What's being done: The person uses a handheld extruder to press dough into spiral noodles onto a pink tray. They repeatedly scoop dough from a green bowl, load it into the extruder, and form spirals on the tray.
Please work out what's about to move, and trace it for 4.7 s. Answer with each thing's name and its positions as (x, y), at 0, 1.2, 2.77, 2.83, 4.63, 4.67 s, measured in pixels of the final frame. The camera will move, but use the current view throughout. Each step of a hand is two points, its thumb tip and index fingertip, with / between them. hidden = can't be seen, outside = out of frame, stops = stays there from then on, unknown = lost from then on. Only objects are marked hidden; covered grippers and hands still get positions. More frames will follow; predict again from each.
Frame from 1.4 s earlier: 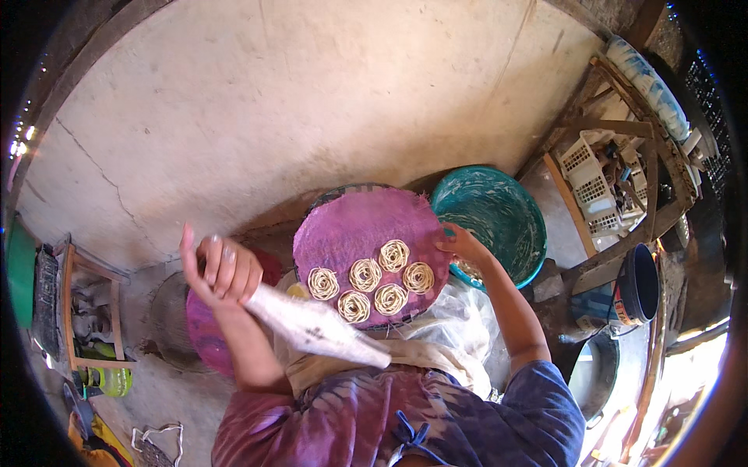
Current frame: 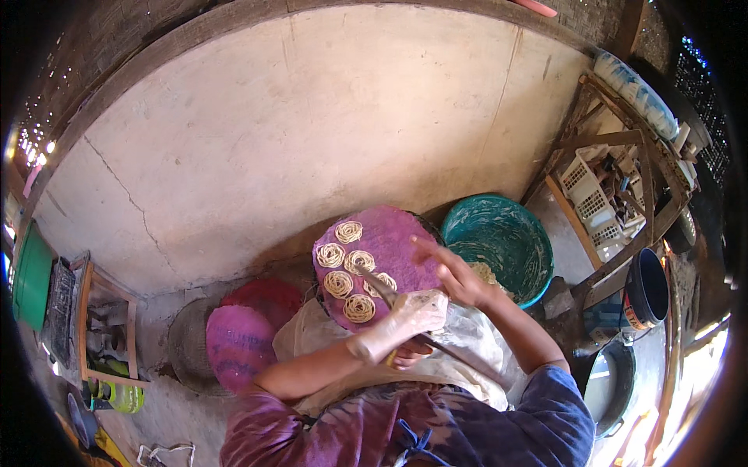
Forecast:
brass extruder barrel with dark wooden handles: (415, 335) (277, 223) (404, 209) (400, 208) (325, 227) (321, 231)
pale wooden T-shaped plunger: (403, 320) (344, 243) (314, 259) (313, 261) hidden hidden
long narrow dough spatula: hidden (495, 294) (430, 182) (428, 180) (481, 273) (481, 276)
left hand: (423, 328)/(430, 339) (323, 229)/(315, 206) (417, 213)/(410, 190) (415, 210)/(406, 188) (340, 226)/(323, 181) (336, 232)/(323, 189)
right hand: (435, 271)/(415, 256) (491, 290)/(498, 285) (462, 237)/(466, 226) (452, 244)/(455, 231) (497, 287)/(493, 284) (495, 288)/(490, 286)

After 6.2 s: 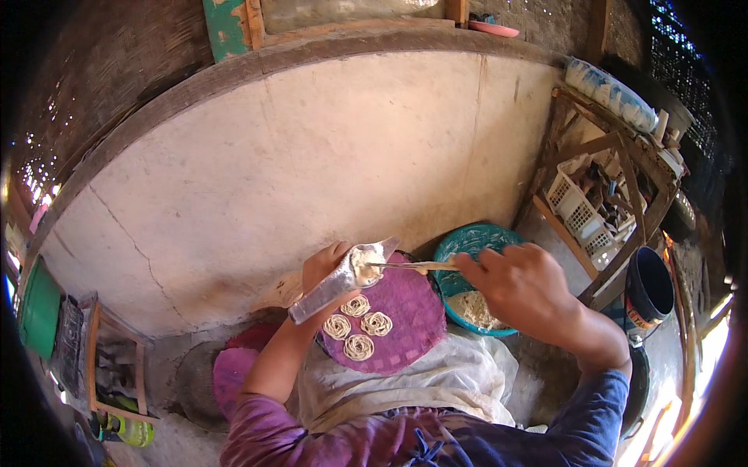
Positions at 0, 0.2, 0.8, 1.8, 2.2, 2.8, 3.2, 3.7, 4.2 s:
brass extruder barrel with dark wooden handles: (354, 270) (376, 280) (348, 242) (339, 248) (365, 314) (376, 321) (396, 322) (393, 328) (402, 329)
pale wooden T-shaped plunger: (284, 292) (296, 291) (283, 288) (409, 329) (457, 296) (423, 297) (424, 299) (409, 310) (415, 312)
long narrow dough spatula: (423, 266) (404, 281) (415, 245) (501, 334) stops
left hand: (367, 275)/(355, 259) (376, 277)/(367, 261) (358, 241)/(347, 226) (347, 247)/(352, 245) (391, 323)/(385, 302) (400, 356)/(412, 319) (330, 240)/(357, 237) (321, 268)/(337, 269) (334, 269)/(346, 272)
right hand: (484, 280)/(467, 259) (448, 293)/(437, 278) (450, 292)/(444, 280) (442, 293)/(389, 325) (451, 325)/(464, 274) (457, 320)/(423, 328) (460, 300)/(441, 341) (436, 310)/(433, 341) (451, 320)/(449, 347)

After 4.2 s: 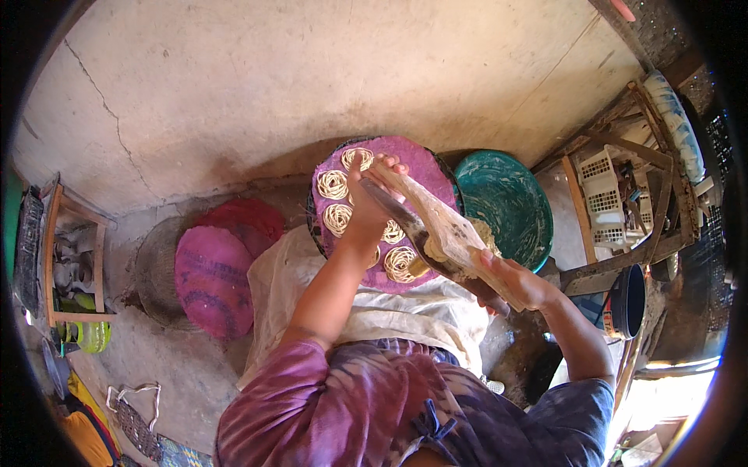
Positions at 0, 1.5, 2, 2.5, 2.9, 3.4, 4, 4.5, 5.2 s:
brass extruder barrel with dark wooden handles: (428, 248) (455, 226) (462, 231) (449, 221) (437, 200) (438, 196) (438, 203) (432, 193) (458, 202)
pale wooden T-shaped plunger: (449, 231) (479, 217) (478, 219) (465, 205) (459, 190) (451, 183) (450, 193) (441, 172) (474, 191)
left hand: (358, 150)/(375, 157) (376, 130)/(406, 140) (395, 139)/(413, 154) (375, 139)/(385, 148) (361, 103)/(386, 119) (364, 112)/(381, 123) (374, 119)/(381, 133) (351, 107)/(358, 122) (397, 118)/(410, 131)
right hand: (487, 254)/(469, 282) (511, 221)/(492, 257) (520, 234)/(497, 268) (468, 239)/(447, 244) (497, 199)/(467, 226) (479, 189)/(474, 223) (497, 182)/(459, 210) (445, 202)/(432, 207) (506, 201)/(508, 244)

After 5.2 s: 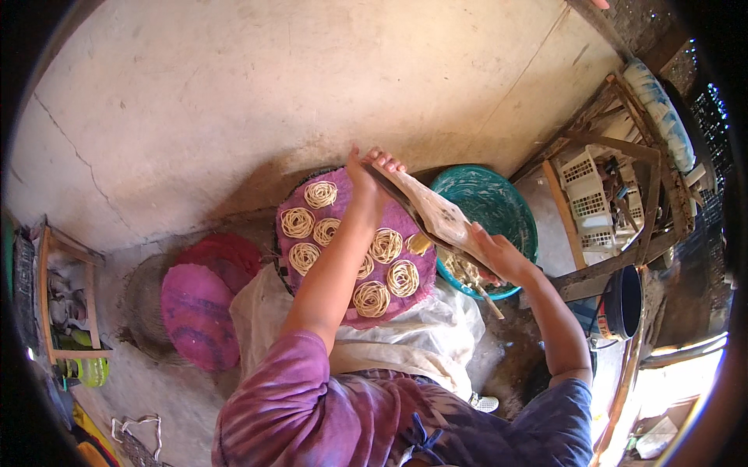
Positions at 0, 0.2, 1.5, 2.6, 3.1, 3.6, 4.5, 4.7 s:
brass extruder barrel with dark wooden handles: (425, 230) (432, 226) hidden (327, 332) (398, 326) (323, 257) (288, 179) (304, 188)
pale wooden T-shaped plunger: (442, 217) (447, 213) (385, 275) (355, 309) (394, 300) (499, 272) (371, 224) (369, 232)
long narrow dough spatula: (486, 298) (486, 298) (486, 298) (486, 298) (486, 298) (486, 298) (490, 261) (481, 255)
left hand: (357, 146)/(371, 159) (359, 140)/(374, 154) (249, 137)/(260, 195) (351, 351)/(360, 307) (403, 346)/(397, 349) (345, 275)/(346, 260) (350, 192)/(335, 164) (346, 193)/(340, 165)
right hand: (476, 224)/(482, 269) (479, 219)/(484, 259) (437, 219)/(440, 194) (404, 318)/(391, 294) (421, 332)/(387, 270) (545, 195)/(545, 181) (496, 273)/(496, 270) (484, 265)/(483, 261)

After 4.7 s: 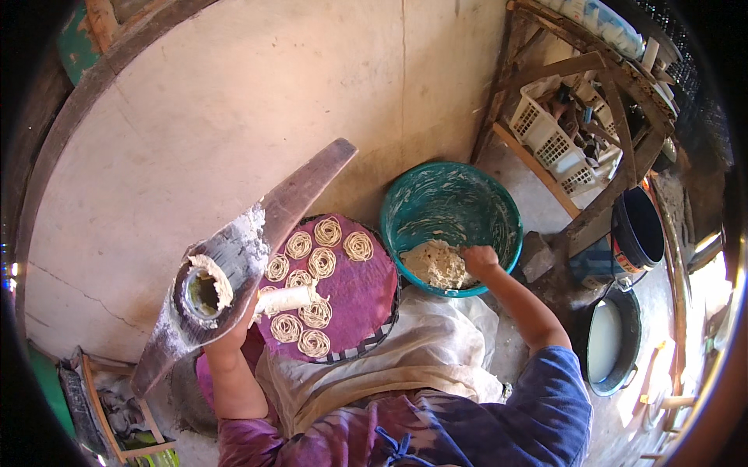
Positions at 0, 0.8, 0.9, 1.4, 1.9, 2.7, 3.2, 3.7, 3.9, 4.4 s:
brass extruder barrel with dark wooden handles: (210, 290) (401, 239) (418, 238) (402, 198) (425, 217) (402, 205) (267, 159) (302, 293) (319, 307) (339, 329)
pale wooden T-shaped plunger: (275, 301) (300, 228) (316, 222) (309, 252) (326, 250) (320, 264) (328, 272) (418, 261) (405, 276) (353, 304)
long narrow dough spatula: (458, 251) (497, 257) (502, 247) (501, 218) (479, 236) (447, 224) (496, 279) stops
left hand: (245, 278)/(228, 261) (402, 230)/(394, 218) (429, 237)/(418, 220) (429, 206)/(420, 190) (432, 220)/(422, 208) (421, 205)/(415, 192) (299, 185)/(290, 172) (321, 292)/(309, 260) (341, 313)/(333, 294) (365, 362)/(373, 326)
right hand: (468, 258)/(467, 254) (537, 267)/(528, 265) (545, 256)/(537, 253) (560, 262)/(553, 247) (541, 257)/(530, 239) (478, 265)/(477, 251) (441, 285)/(434, 274) (455, 273)/(408, 294) (412, 301)/(410, 248) (394, 346)/(379, 282)

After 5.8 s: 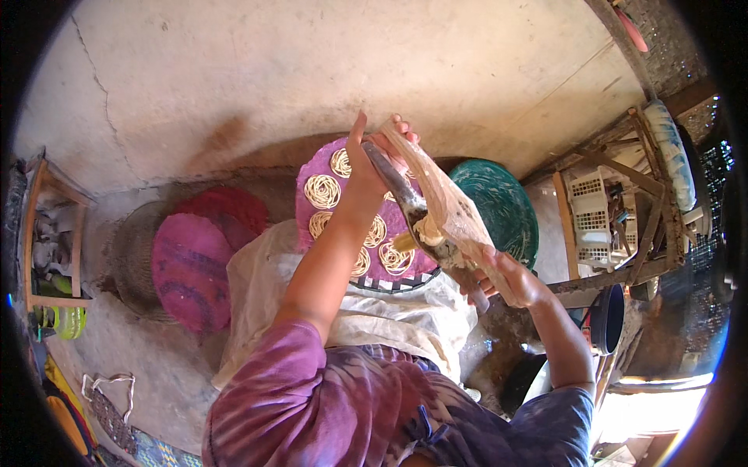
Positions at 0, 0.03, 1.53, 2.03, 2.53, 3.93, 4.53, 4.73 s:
brass extruder barrel with dark wooden handles: (421, 228) (422, 231) (303, 276) (320, 279) (324, 283) (438, 240) (421, 246) (422, 234)
pale wooden T-shaped plunger: (451, 212) (453, 217) (321, 314) (340, 317) (343, 320) (481, 227) (444, 228) (441, 217)
left hand: (361, 115)/(394, 123) (362, 116)/(392, 126) (146, 178)/(189, 250) (156, 179)/(210, 264) (150, 183)/(208, 273) (377, 96)/(438, 117) (352, 133)/(381, 142) (348, 125)/(381, 134)
right hand: (492, 247)/(466, 269) (489, 250)/(463, 273) (417, 250)/(416, 244) (420, 259)/(420, 254) (427, 261)/(419, 252) (506, 254)/(455, 270) (473, 246)/(450, 270) (474, 243)/(455, 274)

